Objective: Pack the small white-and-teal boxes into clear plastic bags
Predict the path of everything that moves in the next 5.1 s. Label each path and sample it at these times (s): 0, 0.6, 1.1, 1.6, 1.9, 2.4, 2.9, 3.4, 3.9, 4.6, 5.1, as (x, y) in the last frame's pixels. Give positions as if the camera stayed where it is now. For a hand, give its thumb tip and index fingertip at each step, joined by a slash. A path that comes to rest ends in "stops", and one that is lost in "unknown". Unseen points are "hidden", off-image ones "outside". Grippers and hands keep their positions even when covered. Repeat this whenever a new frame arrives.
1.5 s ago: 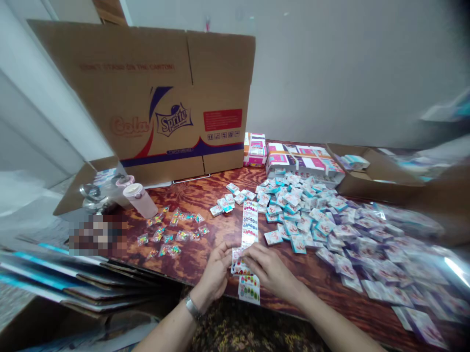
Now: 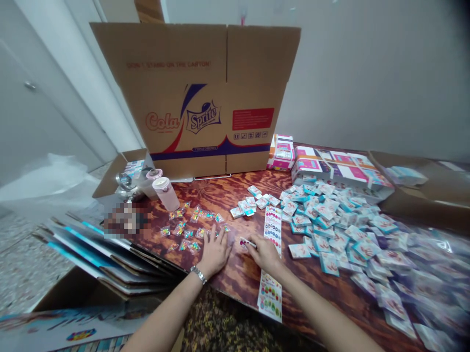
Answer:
colorful nail sticker strip: (244, 242) (237, 238) (235, 239) (252, 245) (278, 232) (274, 247) (281, 259) (281, 263) (282, 267) hidden hidden
small white-and-teal box: (250, 210) (250, 210) (250, 210) (251, 208) (257, 222) (266, 242) (268, 261) (276, 265) (276, 264) (279, 268) (277, 268)
left hand: (232, 246)/(231, 234) (244, 270)/(244, 248) (243, 217)/(252, 205) (252, 212)/(251, 212) (260, 222)/(260, 223) (270, 247)/(274, 241) (275, 257)/(277, 255) (274, 274)/(284, 255) (270, 271)/(280, 253) (270, 277)/(283, 264) (267, 274)/(281, 260)
right hand: (248, 243)/(247, 245) (242, 244)/(237, 242) (239, 244)/(236, 244) (259, 251)/(256, 249) (281, 234)/(275, 231) (279, 252)/(275, 253) (281, 267)/(281, 253) (282, 268)/(280, 252) (285, 269)/(283, 255) (283, 269)/(276, 247) (285, 263)/(281, 246)

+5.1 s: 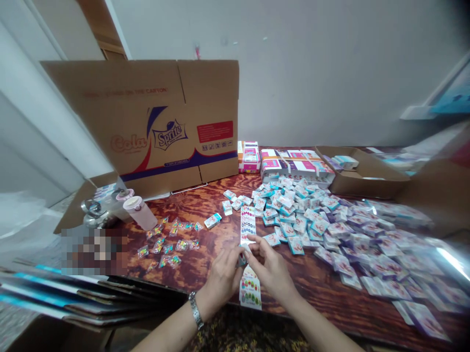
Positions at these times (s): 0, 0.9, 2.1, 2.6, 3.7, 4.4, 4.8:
colorful nail sticker strip: (249, 271) (249, 271) (249, 271) (249, 271) (241, 250) (225, 254) (222, 256)
small white-and-teal box: (243, 257) (235, 255) (266, 195) hidden hidden hidden hidden
left hand: (237, 265)/(245, 249) (233, 263)/(233, 238) (228, 270)/(227, 248) (249, 300)/(249, 282) (242, 258)/(232, 232) (233, 249)/(235, 256) (231, 251)/(235, 248)
right hand: (246, 250)/(245, 238) (241, 268)/(235, 249) (269, 202)/(274, 197) (247, 257)/(244, 236) (245, 236)/(247, 240) (241, 242)/(235, 242) (237, 253)/(233, 251)

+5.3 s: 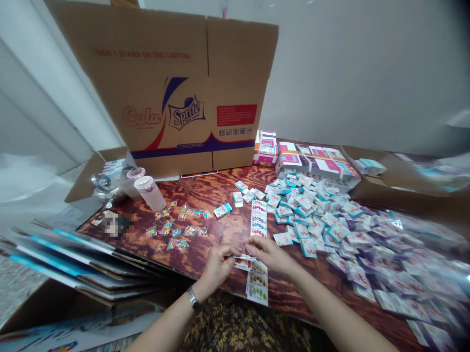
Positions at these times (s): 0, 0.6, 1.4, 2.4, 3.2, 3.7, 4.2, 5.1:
colorful nail sticker strip: (243, 262) (223, 235) hidden (246, 235) hidden hidden hidden hidden
small white-and-teal box: (222, 210) (222, 210) (226, 209) (241, 230) (243, 257) (248, 252) (250, 249) (247, 248)
left hand: (235, 257)/(242, 258) (215, 250)/(215, 239) (224, 220)/(224, 211) (239, 230)/(242, 226) (247, 243)/(254, 250) (243, 260)/(250, 241) (243, 258)/(250, 238) (241, 259)/(250, 242)
right hand: (246, 247)/(244, 251) (226, 234)/(226, 237) (222, 244)/(218, 245) (251, 231)/(246, 228) (253, 251)/(250, 243) (252, 247)/(250, 240) (254, 246)/(249, 240) (254, 247)/(252, 234)

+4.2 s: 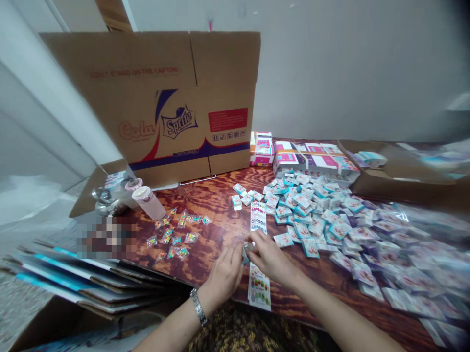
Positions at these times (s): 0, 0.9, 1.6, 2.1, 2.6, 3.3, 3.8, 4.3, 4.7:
colorful nail sticker strip: (259, 275) (259, 275) (259, 275) (259, 275) (259, 275) (255, 254) (237, 257) (241, 257) (231, 264)
left hand: (240, 262)/(245, 241) (238, 263)/(245, 245) (237, 263)/(240, 239) (238, 263)/(242, 239) (257, 288)/(259, 266) (254, 278)/(251, 251) (241, 248)/(240, 246) (245, 260)/(245, 245) (238, 258)/(235, 261)
right hand: (250, 249)/(245, 243) (249, 251)/(247, 237) (247, 255)/(238, 250) (246, 259)/(239, 240) (268, 233)/(268, 220) (254, 245)/(254, 246) (253, 264)/(246, 269) (245, 255)/(244, 247) (236, 260)/(234, 256)

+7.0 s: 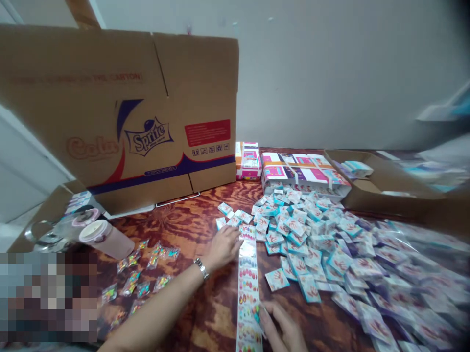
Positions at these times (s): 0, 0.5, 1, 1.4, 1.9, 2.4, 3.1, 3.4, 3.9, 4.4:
colorful nail sticker strip: (261, 312) (261, 323) (261, 336) (260, 348) outside outside (272, 339) (249, 317) hidden hidden
small white-and-teal box: (234, 222) (228, 212) (218, 274) hidden hidden hidden (228, 300) (239, 327) (242, 344) (250, 340)
small white-and-teal box: (225, 210) (215, 208) (206, 265) (217, 296) stops
small white-and-teal box: (244, 216) (236, 213) (228, 285) (226, 292) (225, 285) (220, 278) (220, 287) stops
small colorful candy packet: (256, 315) (256, 330) (256, 347) outside outside outside outside hidden hidden hidden
left hand: (242, 242)/(245, 234) (233, 222)/(234, 212) (218, 297)/(224, 275) (232, 301)/(230, 275) (229, 297)/(224, 271) (218, 299)/(228, 284) (222, 310)/(223, 285) (233, 337)/(237, 304) outside/(245, 318) outside/(249, 319)

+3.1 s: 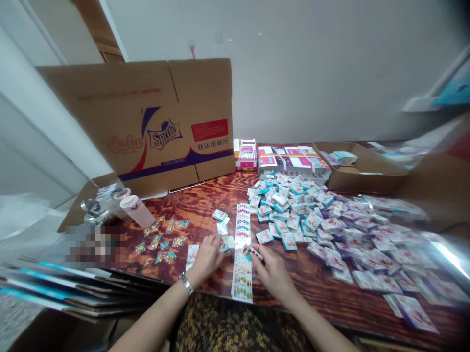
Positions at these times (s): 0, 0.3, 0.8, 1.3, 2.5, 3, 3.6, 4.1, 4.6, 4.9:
colorful nail sticker strip: (253, 252) (240, 247) hidden hidden hidden hidden hidden hidden hidden hidden
small white-and-teal box: (227, 244) (232, 250) (234, 255) (239, 254) (241, 257) (238, 256) (235, 258) stops
left hand: (223, 251)/(223, 237) (229, 258)/(231, 239) (232, 263)/(236, 241) (234, 264)/(239, 243) (231, 268)/(244, 252) (234, 267)/(241, 251) (232, 267)/(239, 250) (229, 266)/(232, 242) (236, 267)/(231, 242) (234, 266)/(232, 242)
right hand: (252, 254)/(247, 249) (244, 248)/(239, 249) (238, 251)/(241, 252) (242, 252)/(242, 251) (240, 256)/(241, 249) (242, 254)/(240, 241) (237, 253)/(236, 252) (237, 254)/(234, 255) (241, 261)/(237, 249) (241, 262)/(237, 248)

